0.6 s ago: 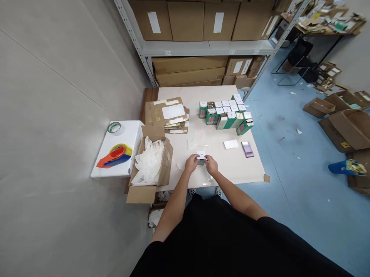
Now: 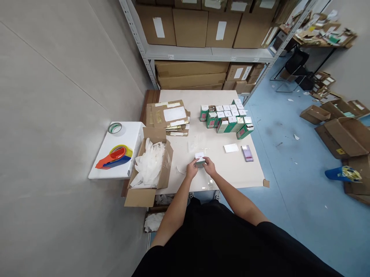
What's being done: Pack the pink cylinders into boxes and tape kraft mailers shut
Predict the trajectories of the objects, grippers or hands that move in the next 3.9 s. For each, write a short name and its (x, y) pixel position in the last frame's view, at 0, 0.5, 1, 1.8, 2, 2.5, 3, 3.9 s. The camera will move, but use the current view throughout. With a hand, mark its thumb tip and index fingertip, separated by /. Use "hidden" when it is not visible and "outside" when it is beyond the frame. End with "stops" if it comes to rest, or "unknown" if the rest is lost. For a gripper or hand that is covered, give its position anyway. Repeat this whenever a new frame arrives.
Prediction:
small green and white box: (199, 160) (192, 152) stops
orange and blue tape dispenser: (115, 156) (115, 156) (115, 156) (116, 160) (120, 153) (190, 144) (236, 161) (248, 171)
left hand: (198, 165)/(200, 158) (189, 159)/(190, 150) (166, 154)/(163, 146) (92, 208)/(94, 201) (91, 199)/(93, 194) (144, 153)/(146, 148) (207, 146)/(205, 142) (209, 141)/(204, 137)
right hand: (204, 164)/(202, 158) (195, 157)/(192, 149) (184, 159)/(180, 154) (121, 166)/(121, 163) (126, 160)/(125, 158) (193, 150)/(192, 148) (235, 167)/(235, 165) (230, 147)/(229, 139)

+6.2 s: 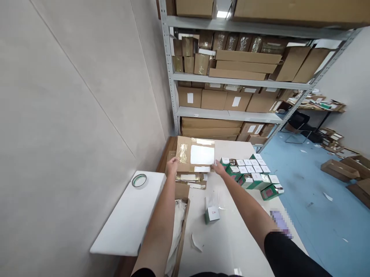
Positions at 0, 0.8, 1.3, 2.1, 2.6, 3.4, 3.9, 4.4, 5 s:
kraft mailer box with white label: (195, 155) (240, 181) (245, 221) (243, 239) (244, 242) (243, 239) (243, 239) (242, 238) (245, 241)
left hand: (179, 158)/(179, 157) (218, 190)/(214, 176) (231, 236)/(221, 220) (234, 233)/(218, 221) (234, 237)/(220, 218) (240, 250)/(236, 235) (240, 256)/(233, 231) (233, 245)/(229, 223) (240, 257)/(232, 233)
right hand: (212, 164)/(212, 160) (278, 192)/(275, 183) (279, 231)/(274, 221) (271, 251)/(265, 240) (269, 251)/(264, 247) (261, 249)/(259, 244) (259, 257)/(260, 242) (261, 248)/(269, 235) (258, 255)/(261, 239)

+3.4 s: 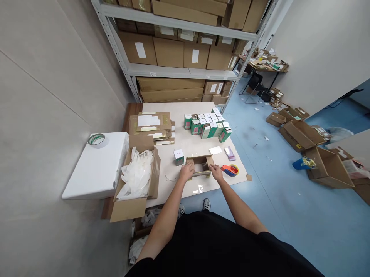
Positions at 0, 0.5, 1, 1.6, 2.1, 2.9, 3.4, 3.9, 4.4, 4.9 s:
left hand: (195, 170)/(194, 163) (196, 173)/(192, 162) (191, 169)/(188, 157) (196, 174)/(191, 163) (193, 173)/(187, 165) (198, 172)/(194, 162) (199, 173)/(195, 163) (200, 167)/(196, 158) (197, 172)/(193, 165) (196, 168)/(192, 162)
right hand: (210, 166)/(210, 165) (208, 170)/(210, 164) (211, 166)/(216, 158) (209, 170)/(212, 163) (204, 167)/(208, 160) (212, 169)/(217, 162) (213, 171)/(219, 165) (213, 165)/(218, 158) (211, 172)/(214, 163) (210, 170)/(214, 161)

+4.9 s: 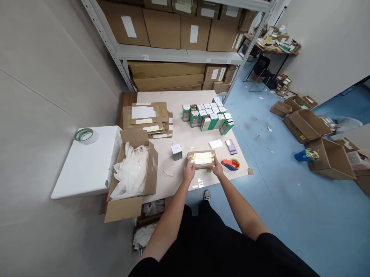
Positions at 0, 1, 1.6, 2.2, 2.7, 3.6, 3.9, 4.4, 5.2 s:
orange and blue tape dispenser: (231, 164) (231, 164) (231, 164) (236, 165) (238, 159) (220, 155) stops
kraft mailer box with white label: (201, 160) (200, 159) (203, 160) (201, 161) (203, 161) (205, 162) (207, 162) stops
left hand: (195, 164)/(191, 157) (194, 162)/(191, 155) (201, 161)/(197, 155) (203, 162)/(197, 156) (203, 162)/(198, 156) (207, 162)/(200, 155) (216, 163)/(209, 148) (216, 161)/(214, 154) (215, 161)/(212, 151)
right hand: (209, 165)/(214, 156) (208, 165)/(212, 155) (225, 163)/(225, 155) (234, 169)/(234, 165) (239, 164)/(237, 162) (223, 161)/(220, 159) stops

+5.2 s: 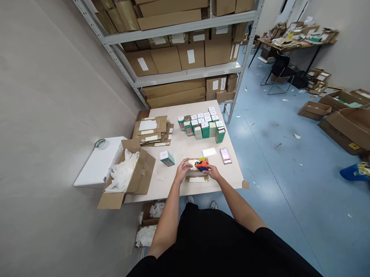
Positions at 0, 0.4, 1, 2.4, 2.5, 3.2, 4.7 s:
orange and blue tape dispenser: (202, 165) (202, 165) (198, 167) (193, 162) (193, 162) (191, 162) (218, 167)
left hand: (190, 169)/(190, 159) (192, 170)/(193, 166) (182, 158)/(182, 158) (183, 165)/(184, 166) (183, 164)/(184, 166) (188, 171)/(190, 158) (187, 171)/(189, 159)
right hand: (202, 171)/(203, 169) (202, 172)/(203, 170) (201, 173)/(200, 169) (193, 162)/(197, 161) (193, 162)/(197, 161) (191, 161)/(197, 160) (214, 165)/(217, 167)

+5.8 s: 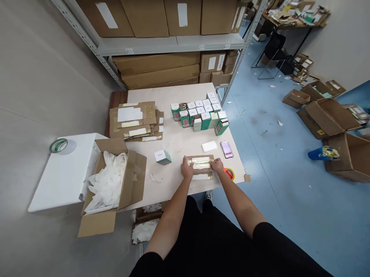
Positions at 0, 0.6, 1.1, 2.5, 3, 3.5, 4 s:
left hand: (192, 162)/(185, 156) (183, 168)/(179, 163) (184, 173)/(176, 163) (193, 183)/(196, 177) (185, 178)/(182, 167) (189, 179)/(189, 169) (188, 179)/(188, 176)
right hand: (210, 161)/(214, 160) (209, 164)/(210, 163) (210, 169)/(209, 160) (209, 180)/(206, 171) (211, 180)/(207, 172) (209, 180)/(204, 171) (211, 176)/(210, 166)

